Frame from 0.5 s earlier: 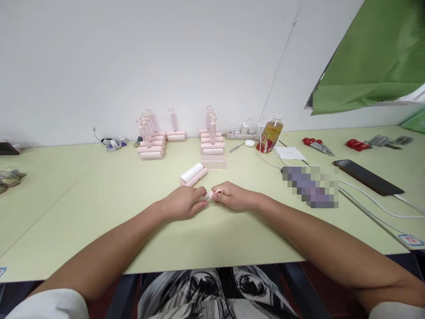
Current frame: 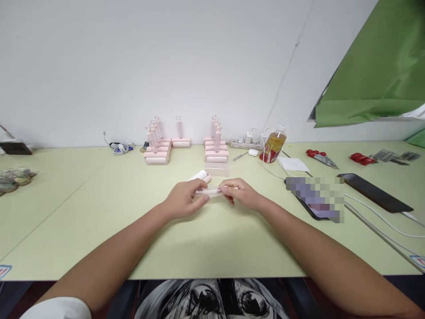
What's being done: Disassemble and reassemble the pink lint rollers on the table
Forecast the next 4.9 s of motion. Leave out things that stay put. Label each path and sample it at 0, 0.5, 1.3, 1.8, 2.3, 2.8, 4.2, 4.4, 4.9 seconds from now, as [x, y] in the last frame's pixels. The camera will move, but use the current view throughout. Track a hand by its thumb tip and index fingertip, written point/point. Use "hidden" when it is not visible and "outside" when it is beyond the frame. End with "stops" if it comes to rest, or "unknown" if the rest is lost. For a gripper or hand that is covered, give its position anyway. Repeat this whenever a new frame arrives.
clear tube handle: [209, 192] [209, 205] [222, 174] [209, 190] [209, 186] [210, 183] [208, 186] stops
pink heart-shaped handle cap: [226, 191] [227, 199] [238, 184] [227, 193] [228, 190] [228, 187] hidden hidden hidden
pink lint roller head with white roll: [201, 178] [200, 180] [191, 176] [189, 182] stops
left hand: [207, 198]/[206, 193] [197, 183]/[198, 176] [196, 185]/[193, 172] [193, 184]/[192, 178] stops
right hand: [219, 190]/[224, 199] [226, 207]/[222, 203] [237, 187]/[233, 181] [220, 197]/[216, 193] [221, 195]/[218, 189] [221, 191]/[215, 182] [219, 193]/[209, 185] stops

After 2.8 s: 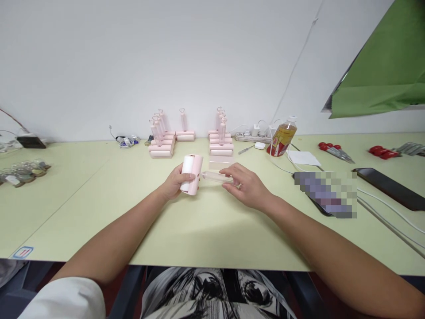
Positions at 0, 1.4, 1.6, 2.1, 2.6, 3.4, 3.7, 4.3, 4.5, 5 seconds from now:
clear tube handle: [214, 176] [212, 179] [212, 179] [213, 181] [213, 182] [212, 175] [209, 184] [199, 173] [201, 175] [205, 180]
pink heart-shaped handle cap: [232, 181] hidden hidden hidden hidden hidden [219, 200] hidden hidden hidden
pink lint roller head with white roll: [191, 175] [193, 175] [193, 176] [194, 176] [197, 179] [195, 162] [191, 161] [207, 160] [208, 163] [215, 170]
translucent roller cover: [220, 163] [220, 163] [220, 163] [220, 163] [220, 163] [220, 163] [220, 163] [227, 167] [228, 161] [228, 157]
left hand: [197, 177]/[196, 169] [197, 177]/[195, 169] [198, 178]/[195, 169] [199, 177]/[197, 168] [202, 180]/[199, 172] [201, 176]/[209, 167] [206, 174]/[209, 172] [206, 174]/[200, 175] [206, 176]/[201, 177] [211, 182]/[205, 182]
right hand: [225, 184]/[219, 175] [223, 186]/[213, 178] [223, 187]/[213, 179] [223, 188]/[213, 179] [222, 189]/[212, 181] [216, 184]/[217, 179] [215, 182]/[213, 179] [228, 175]/[227, 163] [233, 167]/[232, 159] [234, 162]/[232, 159]

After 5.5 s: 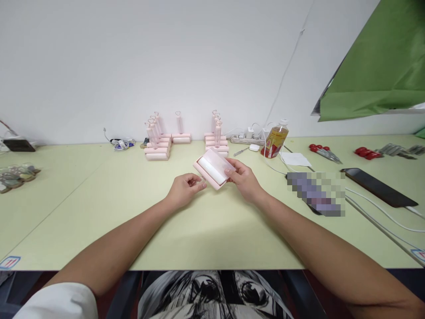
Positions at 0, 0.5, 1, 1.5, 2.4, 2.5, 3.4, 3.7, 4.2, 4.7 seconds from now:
clear tube handle: [202, 183] [202, 183] [201, 184] [205, 174] [190, 136] [192, 134] [200, 125] stops
pink heart-shaped handle cap: hidden hidden hidden [196, 174] [186, 121] [191, 121] [200, 115] stops
pink lint roller head with white roll: [210, 174] [209, 174] [207, 176] [216, 173] [192, 150] [192, 148] [200, 143] stops
translucent roller cover: [219, 164] [216, 167] [212, 171] [218, 176] [193, 154] [192, 151] hidden hidden hidden hidden
left hand: [207, 184]/[201, 185] [206, 185]/[200, 185] [204, 185]/[198, 187] [205, 180]/[205, 170] [192, 133]/[185, 135] [194, 131]/[188, 134] [201, 133]/[197, 133] [202, 133]/[199, 133] [196, 127]/[192, 127] [183, 128]/[179, 126]
right hand: [224, 169]/[222, 161] [221, 173]/[219, 163] [215, 180]/[212, 168] [226, 167]/[217, 174] [212, 182]/[210, 186] [211, 182]/[210, 187] [208, 190]/[208, 190] stops

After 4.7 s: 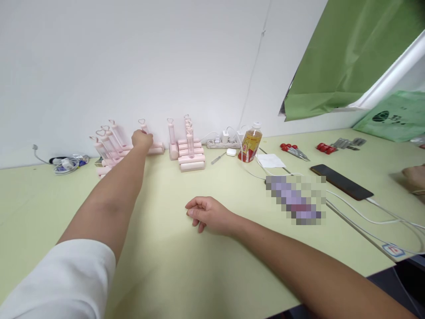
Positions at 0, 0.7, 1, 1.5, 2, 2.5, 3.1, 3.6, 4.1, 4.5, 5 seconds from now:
pink lint roller frame: [155, 146] [172, 207] [176, 209] [176, 207] [170, 203] [160, 195] [166, 199] [168, 197] [194, 205] [192, 212] [193, 208]
clear handle with pink heart cap: [144, 128] [127, 213] [135, 210] [140, 214] [135, 218] [123, 211] [131, 209] [132, 209] [190, 239] [192, 248] [199, 240]
translucent roller cover: [155, 151] [184, 216] [187, 213] [186, 209] [183, 200] [196, 178] [201, 184] stops
white adhesive roll: hidden [183, 205] [188, 204] [188, 201] [182, 197] [173, 189] [178, 193] [180, 191] [193, 192] [191, 199] [191, 197]
left hand: [153, 137]/[148, 135] [148, 179]/[147, 189] [158, 192]/[160, 203] [178, 202]/[174, 211] [174, 199]/[171, 208] [164, 192]/[161, 203] [167, 194]/[165, 206] [168, 195]/[169, 206] [168, 192]/[170, 188] [178, 201]/[173, 197] [177, 199]/[172, 201]
right hand: [188, 213]/[187, 212] [185, 211]/[182, 203] [186, 214]/[183, 198] [187, 218]/[184, 192] [188, 207]/[193, 183] [204, 187]/[205, 175] [213, 184]/[206, 178] [198, 192]/[196, 180] [201, 189]/[202, 194] [197, 194]/[197, 200] [202, 187]/[197, 190]

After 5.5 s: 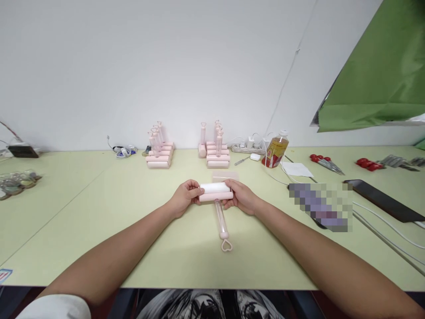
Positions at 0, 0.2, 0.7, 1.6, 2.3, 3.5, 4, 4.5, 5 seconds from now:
clear handle with pink heart cap: [221, 222] [223, 222] [226, 223] [229, 221] [234, 225] stops
left hand: [206, 189]/[199, 188] [207, 190]/[199, 189] [208, 191]/[199, 191] [206, 186]/[198, 186] [198, 180]/[194, 180] [199, 180]/[195, 181] [200, 182]/[195, 183] [197, 178]/[190, 181] [195, 184]/[193, 176]
right hand: [223, 182]/[221, 186] [220, 184]/[220, 187] [220, 184]/[221, 188] [216, 181]/[218, 184] [219, 185]/[217, 181] [222, 193]/[218, 187] [224, 191]/[217, 182] [227, 190]/[216, 181] [223, 192]/[217, 182]

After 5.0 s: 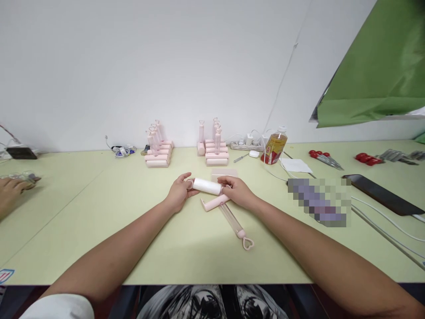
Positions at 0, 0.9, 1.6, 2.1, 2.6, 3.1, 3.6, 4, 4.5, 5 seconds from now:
pink lint roller frame: [216, 202] [216, 202] [216, 202] [216, 202] [211, 206] [207, 202] [197, 194] [205, 200] [202, 200] hidden
clear handle with pink heart cap: [234, 222] [234, 222] [234, 222] [234, 222] [236, 217] [218, 204] [217, 194] [218, 187] [211, 185] [214, 194]
white adhesive roll: [207, 186] [209, 184] [193, 168] stops
left hand: [194, 183]/[192, 174] [197, 178]/[198, 173] [194, 164]/[184, 155] [208, 184]/[206, 180] [218, 203]/[218, 205] [213, 202]/[211, 200] [197, 197]/[191, 203] [203, 197]/[205, 188] [199, 185]/[200, 179] [211, 200]/[215, 196]
right hand: [222, 190]/[216, 180] [221, 187]/[216, 183] [225, 187]/[217, 182] [223, 183]/[217, 176] [220, 187]/[212, 179] [215, 208]/[224, 210] [220, 199]/[221, 201] [222, 195]/[215, 190] [220, 188]/[220, 191] [212, 194]/[214, 201]

